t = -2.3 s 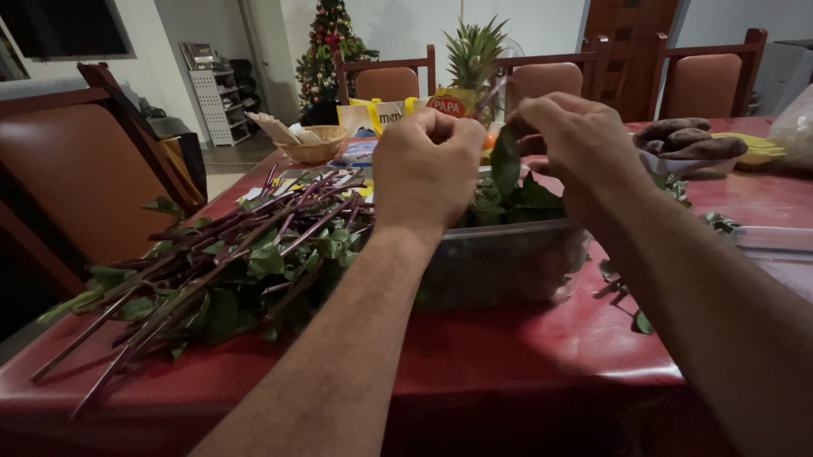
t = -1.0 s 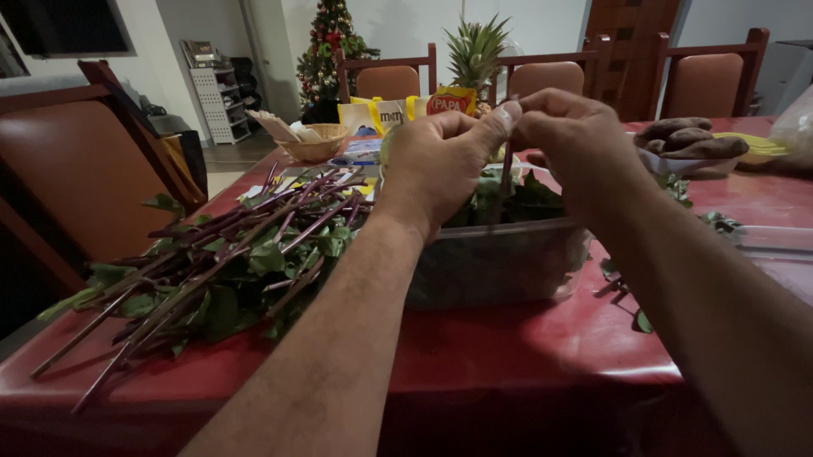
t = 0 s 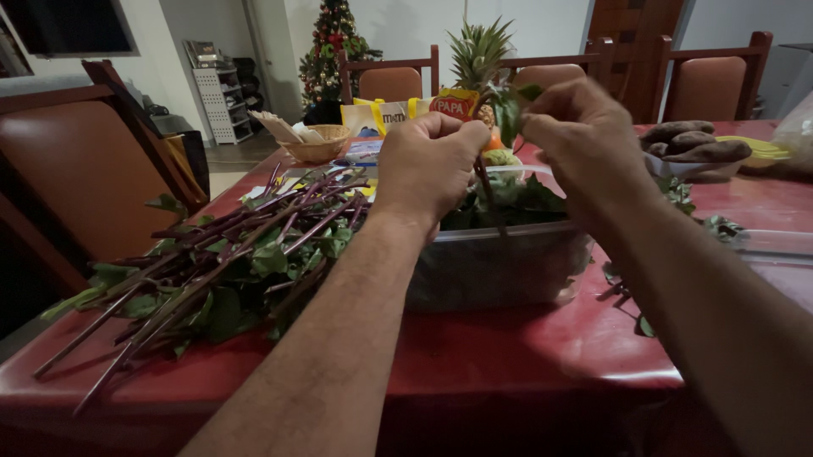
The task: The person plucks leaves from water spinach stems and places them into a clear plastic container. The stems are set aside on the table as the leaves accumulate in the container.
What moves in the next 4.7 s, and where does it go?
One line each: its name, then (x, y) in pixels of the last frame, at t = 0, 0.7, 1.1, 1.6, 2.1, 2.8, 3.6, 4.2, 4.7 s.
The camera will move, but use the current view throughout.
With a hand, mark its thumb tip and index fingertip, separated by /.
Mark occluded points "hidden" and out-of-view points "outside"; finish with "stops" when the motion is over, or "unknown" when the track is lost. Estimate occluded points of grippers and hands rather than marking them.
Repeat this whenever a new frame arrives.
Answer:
purple water spinach stem with few leaves: (480, 168) (489, 178) (486, 179) (469, 173) (481, 178) (477, 175) (483, 184) (340, 309) (340, 309)
leafy branched water spinach stem: hidden hidden hidden hidden hidden hidden hidden (643, 222) (620, 220)
left hand: (481, 130)/(480, 146) (500, 147)/(492, 151) (505, 146)/(495, 153) (466, 126)/(468, 142) (494, 133)/(484, 147) (484, 131)/(480, 143) (505, 132)/(496, 144) (319, 138)/(300, 135) (399, 153)/(387, 159)
right hand: (525, 116)/(530, 106) (514, 130)/(512, 122) (528, 129)/(519, 125) (550, 107)/(543, 99) (536, 112)/(530, 115) (543, 134)/(532, 108) (529, 138)/(521, 129) (648, 139)/(639, 139) (622, 238)/(613, 241)

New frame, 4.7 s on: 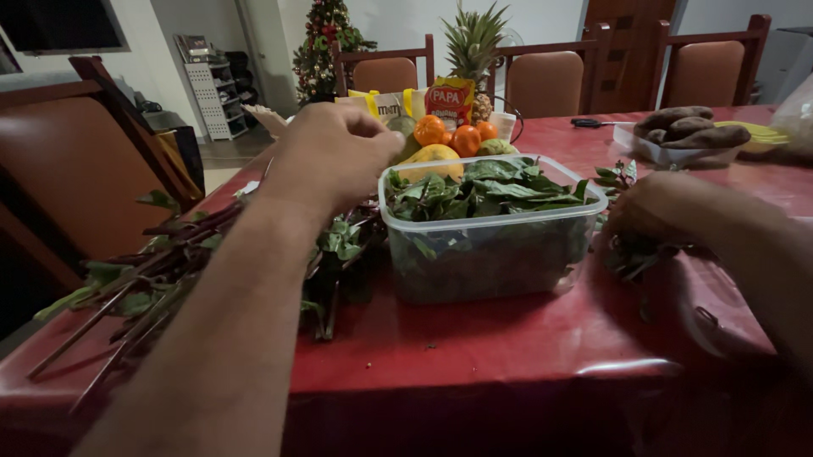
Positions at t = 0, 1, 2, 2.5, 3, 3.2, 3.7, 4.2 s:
leafy branched water spinach stem: (625, 209) (629, 205) (636, 103) (553, 63) (503, 67) (509, 72) (495, 77) (513, 72)
left hand: (394, 142)/(382, 148) (441, 149)/(430, 155) (451, 143)/(442, 149) (480, 105)/(486, 116) (490, 94)/(496, 91) (506, 113)/(505, 105) (482, 119)/(489, 109) (483, 126)/(493, 104)
right hand: (627, 228)/(617, 230) (631, 220)/(645, 229) (662, 112)/(655, 109) (561, 58)/(543, 54) (512, 91)/(497, 90) (511, 99)/(496, 103) (547, 103)/(542, 78) (516, 125)/(511, 116)

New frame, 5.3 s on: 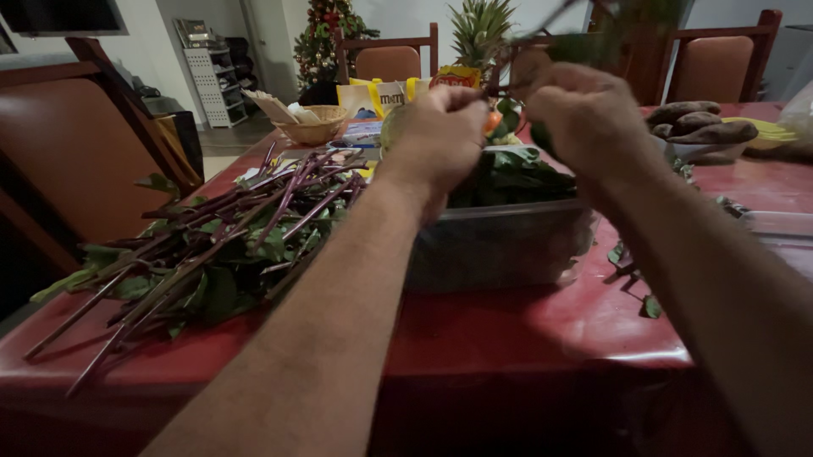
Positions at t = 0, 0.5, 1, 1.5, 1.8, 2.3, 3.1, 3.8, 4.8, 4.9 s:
leafy branched water spinach stem: (511, 57) (487, 71) (490, 75) (500, 95) (493, 88) (487, 97) (478, 120) (467, 123) (527, 101) (520, 91)
left hand: (492, 102)/(492, 100) (465, 89)/(465, 96) (445, 113)/(450, 115) (441, 138)/(440, 135) (424, 133)/(424, 134) (429, 143)/(429, 143) (447, 163)/(449, 150) (456, 141)/(450, 152) (505, 122)/(496, 131) (495, 121)/(489, 132)
right hand: (528, 107)/(527, 109) (510, 111)/(521, 113) (526, 146)/(534, 131) (523, 152)/(529, 146) (522, 159)/(540, 162) (528, 118)/(527, 112) (507, 121)/(502, 115) (499, 143)/(490, 128) (556, 119)/(547, 120) (572, 120)/(562, 122)

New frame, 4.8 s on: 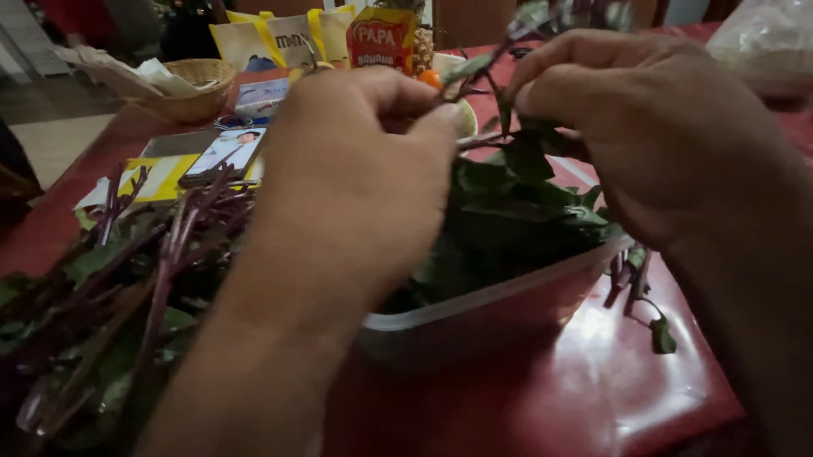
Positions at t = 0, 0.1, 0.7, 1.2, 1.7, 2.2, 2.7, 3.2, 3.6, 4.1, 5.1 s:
leafy branched water spinach stem: (486, 69) (477, 53) (440, 57) (455, 66) (461, 57) (431, 29) (383, 31) (424, 26) (445, 10) outside outside
left hand: (460, 109)/(445, 118) (443, 107)/(433, 119) (406, 110)/(407, 124) (427, 123)/(427, 125) (436, 135)/(429, 119) (418, 124)/(429, 113) (384, 115)/(398, 100) (402, 128)/(412, 123) (406, 128)/(420, 114) (388, 113)/(410, 125) (409, 98)/(415, 163)
right hand: (528, 92)/(513, 93) (549, 92)/(534, 95) (500, 136)/(484, 102) (464, 158)/(454, 134) (486, 145)/(464, 127) (497, 95)/(469, 100) (450, 128)/(427, 114) (444, 139)/(430, 139) (439, 143)/(420, 143) (454, 129)/(435, 132) (432, 115)/(421, 97)

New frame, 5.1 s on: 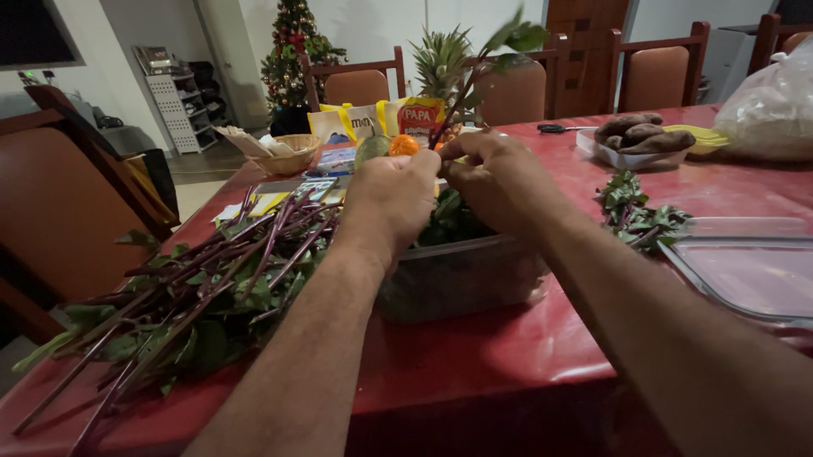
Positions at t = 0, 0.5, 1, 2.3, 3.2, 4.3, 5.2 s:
leafy branched water spinach stem: (461, 96) (460, 98) (470, 102) (456, 140) (457, 140) (449, 141) (433, 134)
left hand: (429, 154)/(434, 192) (431, 157)/(437, 190) (429, 155)/(441, 187) (447, 191)/(421, 199) (447, 160)/(450, 166) (441, 162)/(441, 158) (435, 160)/(433, 156)
right hand: (447, 166)/(442, 157) (447, 164)/(447, 159) (454, 159)/(442, 166) (457, 158)/(448, 160) (463, 176)/(454, 173) (478, 152)/(476, 140) (483, 143)/(482, 146)

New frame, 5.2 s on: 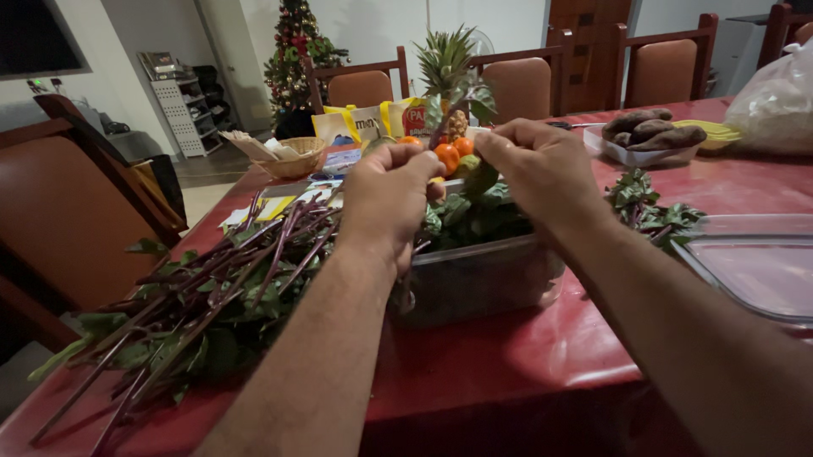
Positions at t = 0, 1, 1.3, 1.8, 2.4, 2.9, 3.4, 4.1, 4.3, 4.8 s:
leafy branched water spinach stem: (437, 135) (414, 172) (417, 129) (429, 127) (439, 147) (428, 168) (415, 168) (432, 157) (436, 157) (449, 158)
left hand: (439, 161)/(437, 157) (436, 163)/(446, 159) (408, 139)/(402, 145) (412, 135)/(414, 146) (428, 150)/(427, 157) (433, 172)/(436, 167) (429, 155)/(425, 165) (424, 157)/(424, 164) (431, 161)/(433, 169) (444, 163)/(443, 170)
right hand: (487, 143)/(486, 146) (470, 161)/(469, 153) (489, 150)/(484, 143) (483, 140)/(490, 121) (476, 150)/(484, 140) (466, 161)/(463, 148) (490, 149)/(488, 147) (462, 158)/(461, 146) (460, 161)/(463, 152) (478, 158)/(473, 160)

